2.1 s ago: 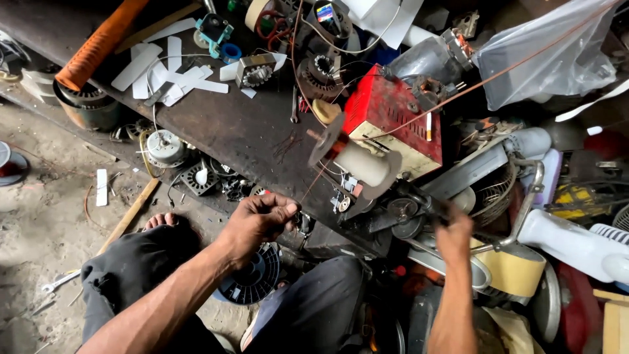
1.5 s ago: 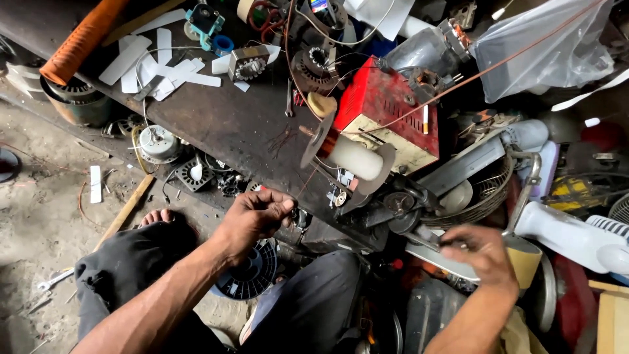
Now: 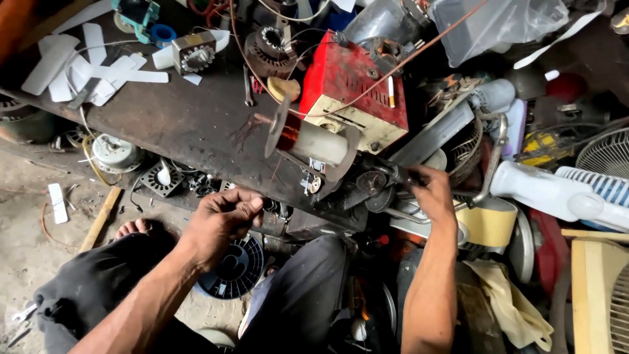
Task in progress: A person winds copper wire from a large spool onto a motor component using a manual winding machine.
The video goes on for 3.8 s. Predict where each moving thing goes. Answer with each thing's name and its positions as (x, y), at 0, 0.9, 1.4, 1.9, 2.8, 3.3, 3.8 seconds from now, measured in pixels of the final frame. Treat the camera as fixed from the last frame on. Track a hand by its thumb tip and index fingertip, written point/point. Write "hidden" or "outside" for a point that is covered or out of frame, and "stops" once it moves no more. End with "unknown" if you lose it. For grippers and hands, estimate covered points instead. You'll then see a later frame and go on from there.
white winding bobbin with copper coil: (313, 142) (310, 139) (297, 134) (311, 143) (313, 140) stops
black winding machine crank handle: (414, 178) hidden hidden (400, 173) stops
thin copper wire strand: (271, 179) (274, 182) (275, 186) (286, 192) (299, 197) (283, 197) (282, 204)
left hand: (261, 199)/(262, 204) (267, 201)/(268, 206) (268, 204)/(269, 209) (282, 230)/(284, 233) (293, 140)/(309, 108) (285, 87)/(288, 71) (271, 177)/(268, 166)
right hand: (405, 183)/(401, 169) (316, 178)/(338, 161) (286, 141)/(295, 138) (289, 206)/(292, 187) (297, 212)/(291, 208) (273, 230)/(267, 229) (273, 236)/(265, 233)

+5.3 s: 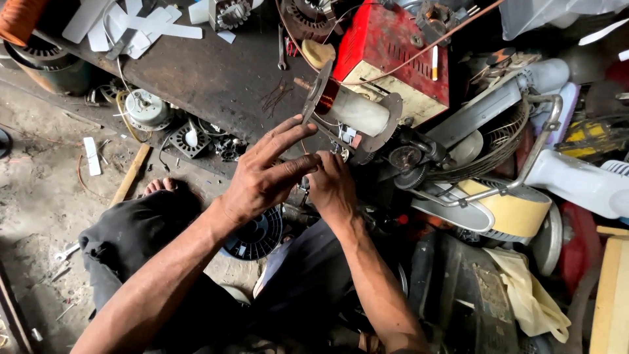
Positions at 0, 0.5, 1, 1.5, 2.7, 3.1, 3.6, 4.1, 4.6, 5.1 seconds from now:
black winding machine crank handle: (438, 152) (438, 152) (438, 152) (438, 152) (438, 152) (420, 195) (408, 203) (451, 200) (409, 204) (410, 206)
thin copper wire strand: (306, 152) (319, 163) (360, 156) (342, 134) (328, 142) (326, 146) (315, 156) (312, 155) (307, 150) (305, 152)
left hand: (314, 164)/(324, 160) (318, 167)/(322, 163) (326, 175)/(332, 163) (334, 179)/(339, 171) (319, 170)/(324, 167) (320, 172)/(326, 170) (303, 190)/(316, 185) (301, 171)/(304, 174) (300, 161)/(304, 166) (299, 162)/(302, 166)
right hand: (308, 166)/(310, 160) (323, 170)/(321, 170) (366, 162)/(368, 163) (353, 144)/(350, 147) (467, 176)/(473, 170) (412, 188)/(411, 183) (413, 202)/(410, 198) (452, 200)/(459, 193) (407, 218)/(411, 203) (412, 220)/(408, 210)

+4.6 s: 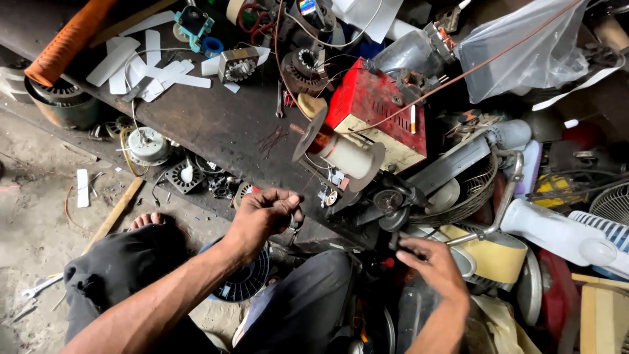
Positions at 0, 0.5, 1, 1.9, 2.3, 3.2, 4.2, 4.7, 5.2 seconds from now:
black winding machine crank handle: (397, 241) (397, 243) (420, 247) (429, 206) (418, 216) (414, 252) (403, 237) (444, 232) (419, 214)
right hand: (396, 256)/(399, 242) (401, 259)/(397, 248) (419, 259)/(419, 244) (425, 206)/(431, 195) (405, 223)/(409, 217) (412, 264)/(409, 249) (391, 247)/(393, 243) (434, 235)/(440, 222) (407, 225)/(406, 221)

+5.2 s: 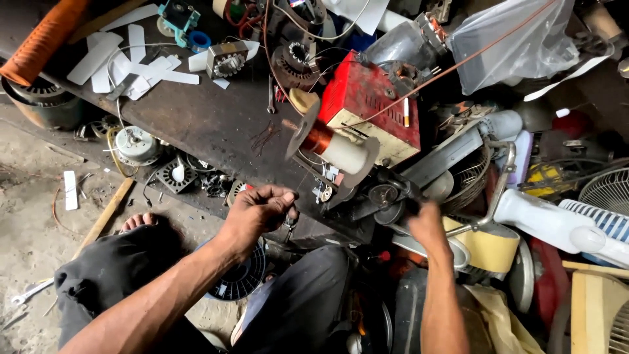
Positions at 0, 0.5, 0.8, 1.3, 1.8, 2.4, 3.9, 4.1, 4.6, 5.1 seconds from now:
black winding machine crank handle: (414, 204) (409, 242) (391, 236) (431, 202) (399, 218) (421, 194) (395, 219) (429, 206) (396, 217) (429, 228)
right hand: (402, 215)/(402, 211) (406, 253)/(407, 239) (390, 256)/(389, 246) (425, 202)/(434, 194) (398, 231)/(399, 219) (414, 201)/(419, 185) (385, 230)/(383, 221) (428, 205)/(437, 194) (384, 228)/(385, 219) (424, 233)/(429, 218)

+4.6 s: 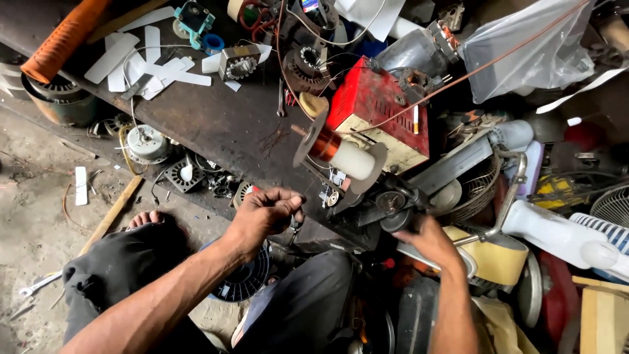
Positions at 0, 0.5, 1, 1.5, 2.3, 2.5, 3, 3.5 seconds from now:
black winding machine crank handle: (407, 224) (442, 237) (421, 210) (420, 247) (446, 217) (399, 243) (446, 224) (422, 210)
right hand: (394, 235)/(395, 226) (436, 242)/(441, 226) (408, 222)/(410, 219) (413, 264)/(415, 246) (438, 215)/(447, 205) (394, 254)/(398, 254) (439, 228)/(447, 215) (409, 214)/(410, 211)

